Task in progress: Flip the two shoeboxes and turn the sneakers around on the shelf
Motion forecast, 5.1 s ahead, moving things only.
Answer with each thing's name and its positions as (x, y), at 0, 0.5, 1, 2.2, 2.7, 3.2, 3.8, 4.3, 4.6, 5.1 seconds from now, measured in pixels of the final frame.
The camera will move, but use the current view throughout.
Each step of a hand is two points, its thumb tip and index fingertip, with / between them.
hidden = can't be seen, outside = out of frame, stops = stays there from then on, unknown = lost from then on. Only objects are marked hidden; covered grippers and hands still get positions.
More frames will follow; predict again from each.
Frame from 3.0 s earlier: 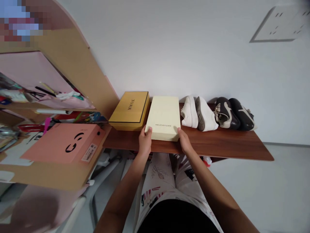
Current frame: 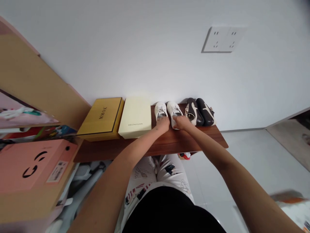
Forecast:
yellow shoebox: (102, 118) (102, 118) (102, 118) (102, 118) (102, 118) (101, 120) (92, 115) (102, 121) stops
cream shoebox: (136, 117) (136, 117) (136, 117) (136, 117) (136, 117) (136, 118) (129, 119) (135, 120) stops
right hand: (174, 128)/(175, 122) (179, 120)/(180, 116) (206, 123)/(210, 122) (205, 119)/(205, 115) (160, 154)/(162, 153) (140, 128)/(142, 133) (122, 139)/(124, 136) (129, 143)/(128, 143) (129, 141)/(127, 141) (131, 147)/(128, 144)

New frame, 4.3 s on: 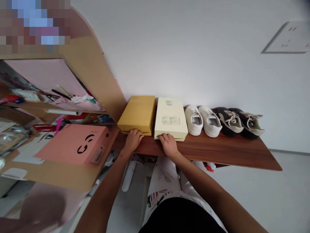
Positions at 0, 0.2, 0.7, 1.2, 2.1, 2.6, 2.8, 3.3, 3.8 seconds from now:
black sneaker with beige laces: (249, 124) (249, 124) (249, 124) (249, 124) (249, 124) (250, 119) (262, 117) (252, 119) (250, 122)
left hand: (142, 137)/(141, 137) (143, 136)/(141, 137) (144, 130)/(143, 129) (204, 128)/(202, 123) (190, 129)/(187, 128) (244, 131)/(240, 125) unknown
right hand: (162, 140)/(160, 140) (161, 138)/(159, 138) (165, 144)/(162, 140) (210, 127)/(217, 123) (220, 132)/(224, 132) (250, 127)/(257, 127) (269, 125)/(269, 127) (263, 129)/(266, 132) (204, 156)/(203, 150)

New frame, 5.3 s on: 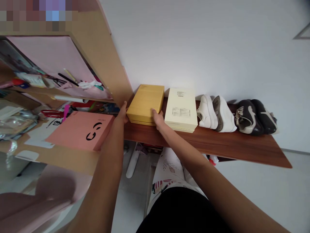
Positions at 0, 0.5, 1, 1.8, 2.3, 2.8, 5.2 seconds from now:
left hand: (126, 101)/(135, 105) (129, 104)/(135, 105) (118, 99)/(123, 102) (126, 100)/(134, 104) (133, 115)/(135, 116) (126, 113)/(126, 113) unknown

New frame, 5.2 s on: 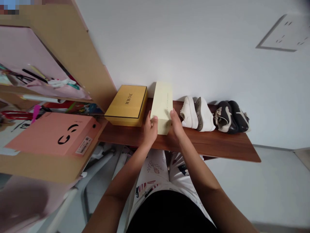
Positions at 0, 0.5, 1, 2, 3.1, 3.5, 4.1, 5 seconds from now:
cream shoebox: hidden (168, 106) (162, 115) (162, 108) stops

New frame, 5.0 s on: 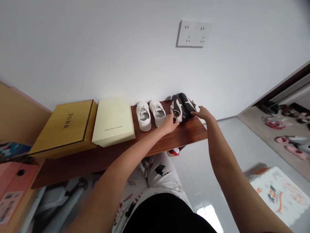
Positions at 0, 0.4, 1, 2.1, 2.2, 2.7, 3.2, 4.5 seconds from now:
yellow shoebox: (66, 127) (66, 127) (66, 127) (66, 127) (66, 127) (64, 129) (55, 127) (68, 128)
cream shoebox: (114, 122) (114, 122) (114, 122) (114, 122) (114, 122) (114, 122) (104, 125) (115, 122)
black sneaker with beige laces: (189, 106) (193, 106) (185, 107) (184, 110) stops
left hand: (178, 123)/(175, 114) (185, 122)/(181, 117) (180, 122)/(181, 117) (128, 165)/(131, 171) (102, 164)/(105, 165) (55, 144)/(56, 153) (70, 155)/(64, 155) (84, 155)/(79, 150)
right hand: (191, 113)/(196, 109) (192, 117)/(194, 112) (190, 119)/(188, 114) unknown

